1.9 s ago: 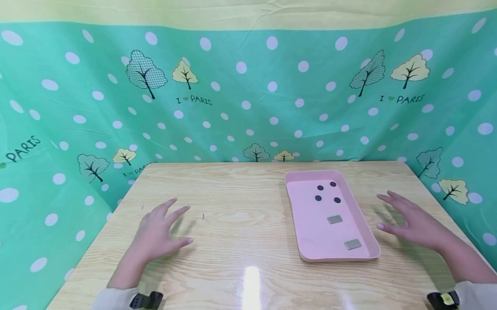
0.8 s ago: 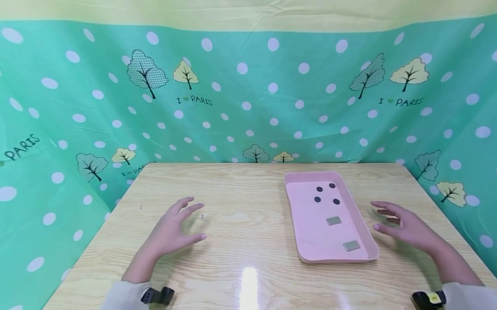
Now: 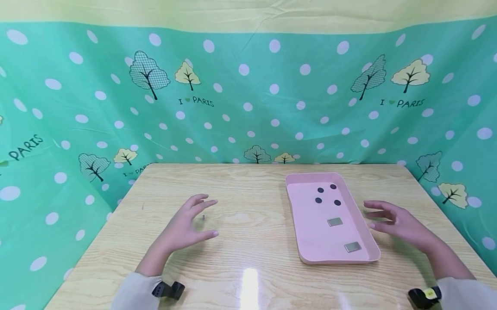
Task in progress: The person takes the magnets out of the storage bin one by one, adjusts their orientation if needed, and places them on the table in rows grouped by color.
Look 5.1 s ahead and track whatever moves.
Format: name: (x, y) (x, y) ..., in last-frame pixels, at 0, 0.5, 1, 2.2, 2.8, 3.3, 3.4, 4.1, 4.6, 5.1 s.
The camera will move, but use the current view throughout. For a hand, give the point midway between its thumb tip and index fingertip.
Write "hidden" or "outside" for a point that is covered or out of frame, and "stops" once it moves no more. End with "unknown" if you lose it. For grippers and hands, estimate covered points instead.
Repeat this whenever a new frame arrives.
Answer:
left hand: (213, 218) (221, 217) (231, 217) (254, 216) (266, 214) (276, 213) (278, 214) (291, 217) (301, 214) (311, 215)

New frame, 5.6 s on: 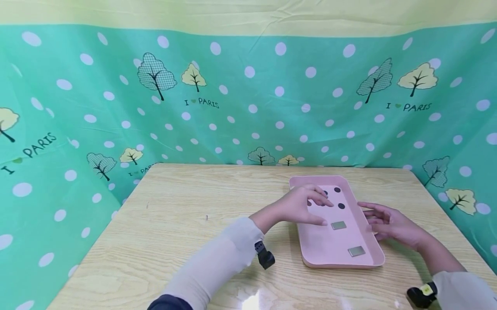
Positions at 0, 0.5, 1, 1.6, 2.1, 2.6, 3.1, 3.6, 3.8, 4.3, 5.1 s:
silver rectangular magnet: (339, 226) (339, 226) (339, 226) (339, 226) (339, 225) (340, 227) (338, 227) (337, 226) (338, 224) (336, 218) (322, 214)
left hand: (328, 217) (336, 219) (343, 221) (344, 220) (343, 227) (340, 231) (336, 230) (335, 228) (335, 225) (333, 219) (318, 215)

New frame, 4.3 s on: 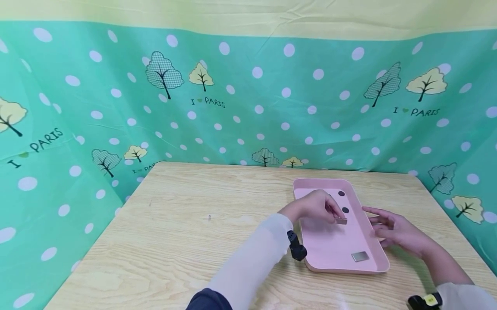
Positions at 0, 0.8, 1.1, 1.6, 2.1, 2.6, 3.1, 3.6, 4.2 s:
silver rectangular magnet: (341, 221) (327, 217) (322, 217) (313, 218) (299, 215) (288, 210) (281, 208) (277, 209) (277, 204)
left hand: (338, 222) (323, 218) (317, 219) (308, 220) (295, 218) (283, 212) (276, 210) (273, 210) (273, 207)

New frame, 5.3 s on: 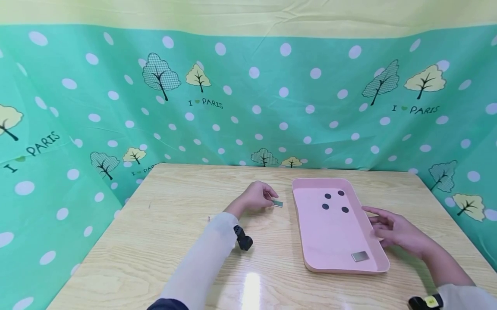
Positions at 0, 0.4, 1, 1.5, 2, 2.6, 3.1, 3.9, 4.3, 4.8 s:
left hand: (272, 204) (275, 199) (285, 201) (297, 204) (311, 210) (328, 220) (343, 225) (356, 246) (357, 251) (359, 251)

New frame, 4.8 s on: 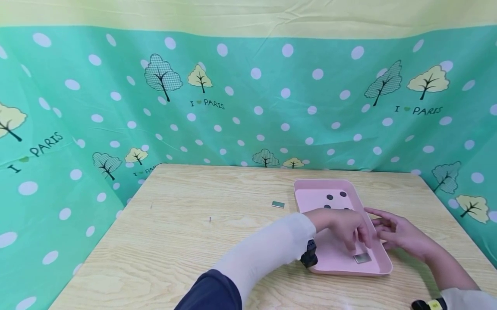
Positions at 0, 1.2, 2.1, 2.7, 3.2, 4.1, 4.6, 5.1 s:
silver rectangular magnet: (362, 258) (356, 258) (350, 242) (342, 235) (334, 228) (316, 220) (303, 217) (290, 210)
left hand: (361, 253) (354, 262) (348, 244) (345, 234) (335, 226) (315, 219) (301, 216) (288, 211)

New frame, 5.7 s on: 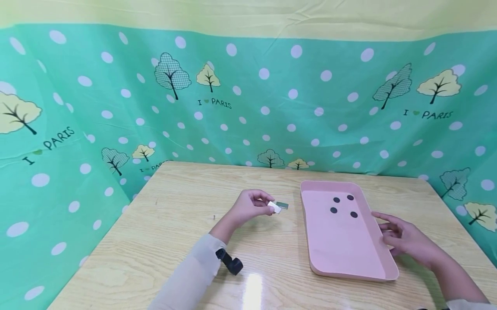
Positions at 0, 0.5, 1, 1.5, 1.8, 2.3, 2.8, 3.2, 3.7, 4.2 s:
silver rectangular magnet: (274, 208) (262, 203) (253, 199) (247, 198) (247, 201) (245, 200) (246, 200) (247, 200) (247, 200) hidden
left hand: (271, 207) (257, 204) (249, 200) (243, 200) (243, 202) (241, 202) (241, 201) (241, 199) (245, 197) (254, 197)

